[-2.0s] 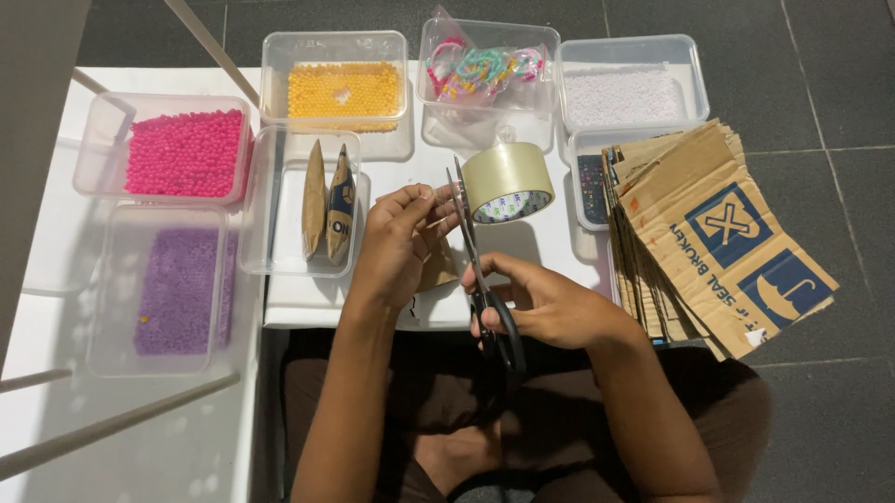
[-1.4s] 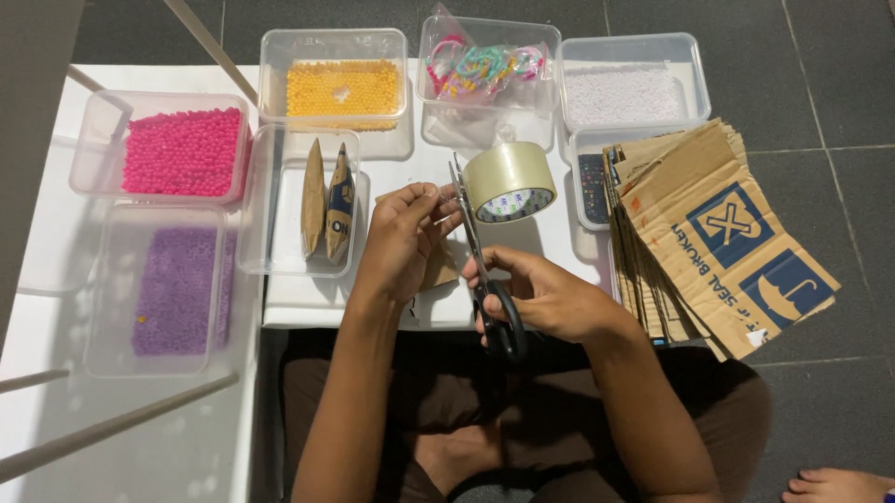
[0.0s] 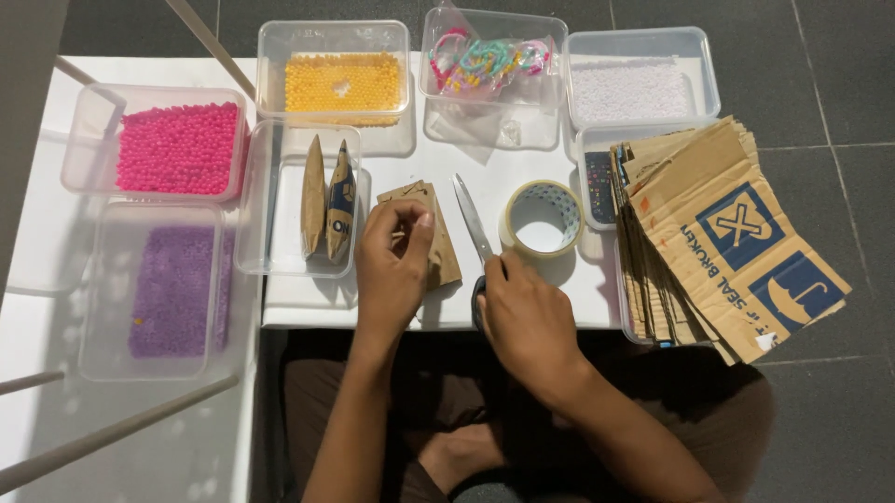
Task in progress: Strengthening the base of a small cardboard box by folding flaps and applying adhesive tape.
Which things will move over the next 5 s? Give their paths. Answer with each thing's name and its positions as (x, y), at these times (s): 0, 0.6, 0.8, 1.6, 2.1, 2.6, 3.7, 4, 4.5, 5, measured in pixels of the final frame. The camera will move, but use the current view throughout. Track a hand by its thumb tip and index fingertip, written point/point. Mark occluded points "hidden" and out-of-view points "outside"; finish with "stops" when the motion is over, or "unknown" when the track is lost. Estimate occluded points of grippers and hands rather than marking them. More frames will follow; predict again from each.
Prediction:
small folded cardboard box: (429, 235) (429, 235) (429, 235) (423, 232) (433, 230) (462, 253) (424, 245) (421, 249) (418, 254) (418, 260)
left hand: (428, 215)/(433, 220) (457, 244)/(460, 243) (461, 251)/(467, 240) (439, 235)/(414, 217) (444, 231)/(390, 175) (482, 252)/(383, 182) (442, 248)/(362, 189) (444, 262)/(332, 196) (434, 250)/(416, 217) (420, 276)/(419, 211)
right hand: (487, 300)/(497, 270) (471, 260)/(463, 241) (470, 263)/(462, 241) (502, 236)/(521, 235) (504, 241)/(526, 224) (483, 255)/(557, 176) (566, 246)/(502, 230) (567, 249)/(483, 250) (559, 253)/(471, 262) (556, 256)/(464, 263)

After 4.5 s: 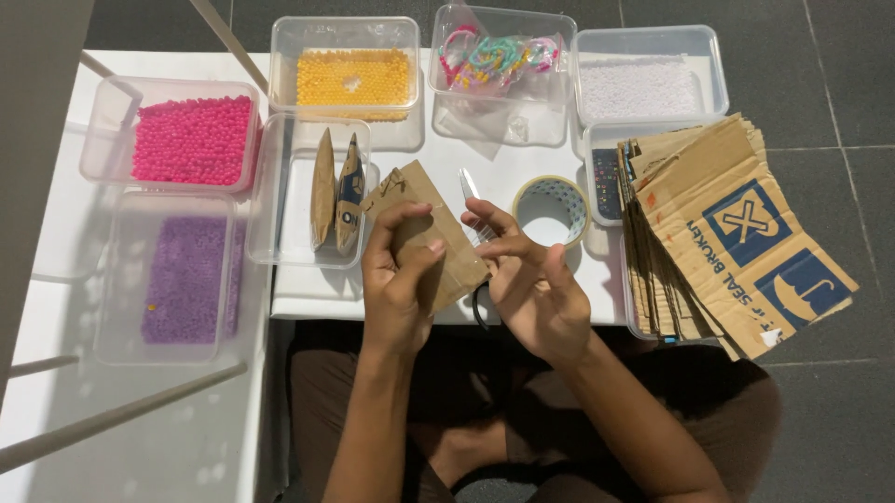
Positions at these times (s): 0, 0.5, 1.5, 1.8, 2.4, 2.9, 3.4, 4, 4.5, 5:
small folded cardboard box: (427, 236) (430, 239) (426, 235) (426, 235) (431, 239) (440, 247) (439, 245) (436, 248) (437, 248) (448, 252)
left hand: (441, 242)/(424, 209) (427, 266)/(427, 204) (426, 271)/(415, 185) (439, 278)/(416, 184) (460, 273)/(420, 187) (477, 293)/(445, 198) (478, 294)/(448, 203) (480, 302)/(448, 213) (474, 291)/(435, 208) (470, 295)/(416, 203)
right hand: (565, 245)/(477, 253) (562, 249)/(471, 254) (559, 257)/(467, 263) (558, 258)/(467, 263) (563, 253)/(480, 263) (567, 250)/(514, 253) (493, 260)/(495, 268) (493, 265)/(491, 276) (486, 262)/(484, 273) (460, 289)/(477, 247)

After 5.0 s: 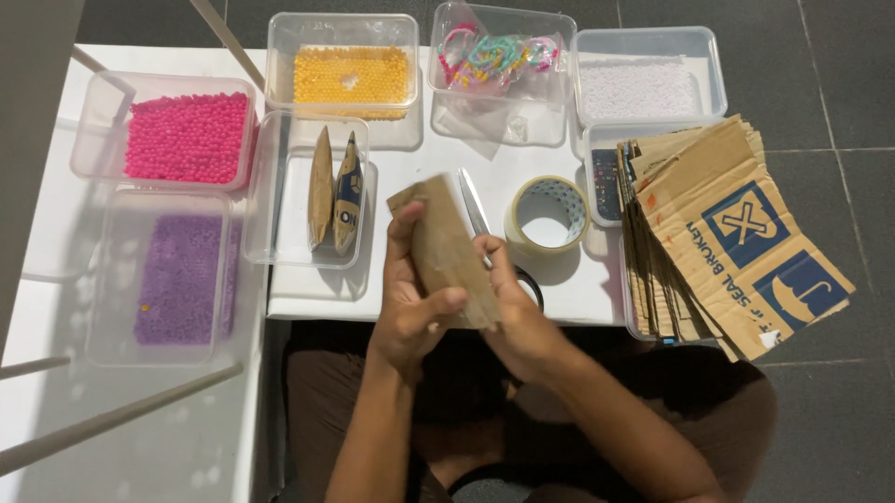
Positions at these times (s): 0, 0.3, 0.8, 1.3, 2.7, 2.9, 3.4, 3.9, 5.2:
roll of clear tape: (547, 215) (547, 215) (547, 215) (547, 215) (499, 223) (494, 228) (507, 221) (510, 229) (513, 228)
small folded cardboard box: (445, 253) (437, 234) (435, 234) (426, 236) (441, 214) stops
left hand: (467, 296)/(413, 204) (472, 280)/(410, 185) (467, 270)/(410, 175) (461, 259)/(411, 180) (502, 269)/(477, 223) (490, 260)/(470, 222) (511, 241)/(505, 202) (506, 248)/(503, 215) (495, 231)/(494, 235)
right hand: (457, 290)/(473, 248) (540, 246)/(512, 243) (480, 263)/(484, 280) (534, 241)/(540, 212) (528, 264)/(512, 214) (513, 278)/(498, 255) (509, 266)/(508, 259) (509, 276)/(510, 276) (515, 281)/(510, 272)

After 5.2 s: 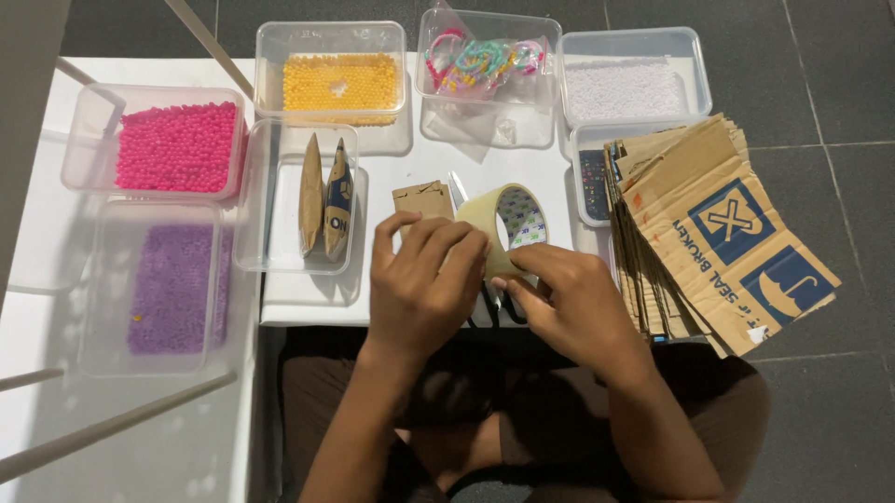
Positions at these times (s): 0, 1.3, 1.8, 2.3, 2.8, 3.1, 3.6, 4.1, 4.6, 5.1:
roll of clear tape: (502, 229) (513, 226) (512, 222) (505, 225) (505, 227) (514, 230) (525, 231) (534, 224) (479, 187) (480, 203)
black-handled scissors: (491, 288) (491, 288) (491, 288) (491, 288) (491, 288) (491, 288) (491, 288) (491, 288) (491, 288) (496, 268)
left hand: (484, 232)/(483, 237) (444, 218)/(455, 224) (464, 227)/(461, 220) (449, 227)/(453, 232) (448, 234)/(453, 244) (453, 234)/(457, 246) (457, 233)/(460, 242) (458, 230)/(458, 238) (423, 199)/(431, 209) (447, 209)/(452, 217)
right hand: (506, 282)/(501, 273) (497, 268)/(533, 176) (492, 268)/(539, 172) (483, 272)/(529, 177) (509, 244)/(531, 175) (540, 217)/(523, 185) (575, 205)/(531, 204) (586, 189)/(529, 188) (522, 240)/(541, 222) (482, 308)/(508, 263)

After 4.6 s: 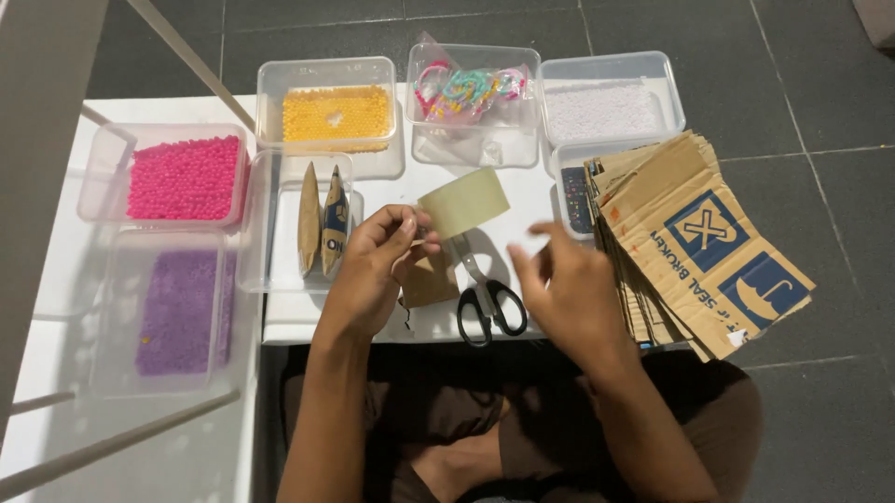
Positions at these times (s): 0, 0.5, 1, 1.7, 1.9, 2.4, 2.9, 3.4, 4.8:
roll of clear tape: (464, 204) (466, 219) (448, 183) (474, 187) (475, 175) (489, 188) (502, 198) (502, 205) (499, 193)
black-handled scissors: (478, 279) (480, 281) (517, 268) (494, 333) (491, 326) (485, 304) (489, 298) (488, 291) (489, 287)
left hand: (412, 218)/(420, 227) (435, 226)/(440, 234) (382, 197)/(399, 195) (403, 202)/(417, 203) (404, 200)/(415, 206) (417, 205)/(432, 210) (428, 214)/(446, 220) (435, 214)/(452, 217) (437, 211)/(452, 216)
right hand: (507, 253)/(526, 235) (475, 320)/(500, 276) (517, 318)/(532, 289) (491, 364)/(507, 352) (486, 361)/(495, 344) (487, 344)/(486, 331) (486, 328)/(483, 320) (484, 309)/(480, 314) (478, 307)/(487, 313)

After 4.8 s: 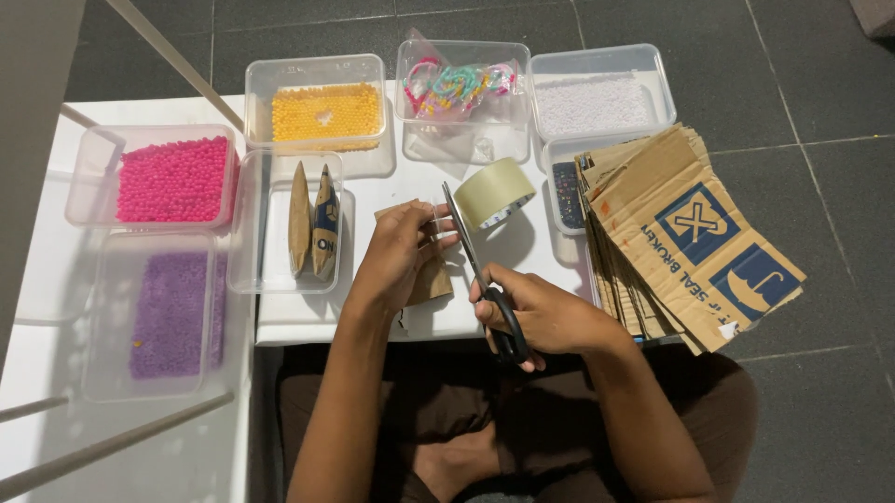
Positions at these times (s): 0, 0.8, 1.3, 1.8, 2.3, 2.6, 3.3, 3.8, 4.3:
black-handled scissors: (481, 282) (486, 261) (482, 277) stops
small folded cardboard box: (424, 261) (424, 261) (424, 261) (424, 261) (411, 247) (413, 251) (428, 269) (420, 274) (407, 277)
left hand: (429, 208)/(445, 212) (415, 242)/(414, 245) (437, 256)/(437, 256) (453, 267)/(458, 249) (427, 241)/(386, 219) (425, 233)/(370, 202) (434, 251)/(406, 223) (446, 254)/(430, 245) (440, 250)/(425, 251)
right hand: (471, 303)/(481, 308) (490, 295)/(508, 280) (456, 275)/(445, 264) (452, 266)/(457, 246) (476, 250)/(486, 208) (463, 257)/(479, 202) (458, 262)/(494, 194) (456, 270)/(500, 192) (497, 276)/(482, 217)

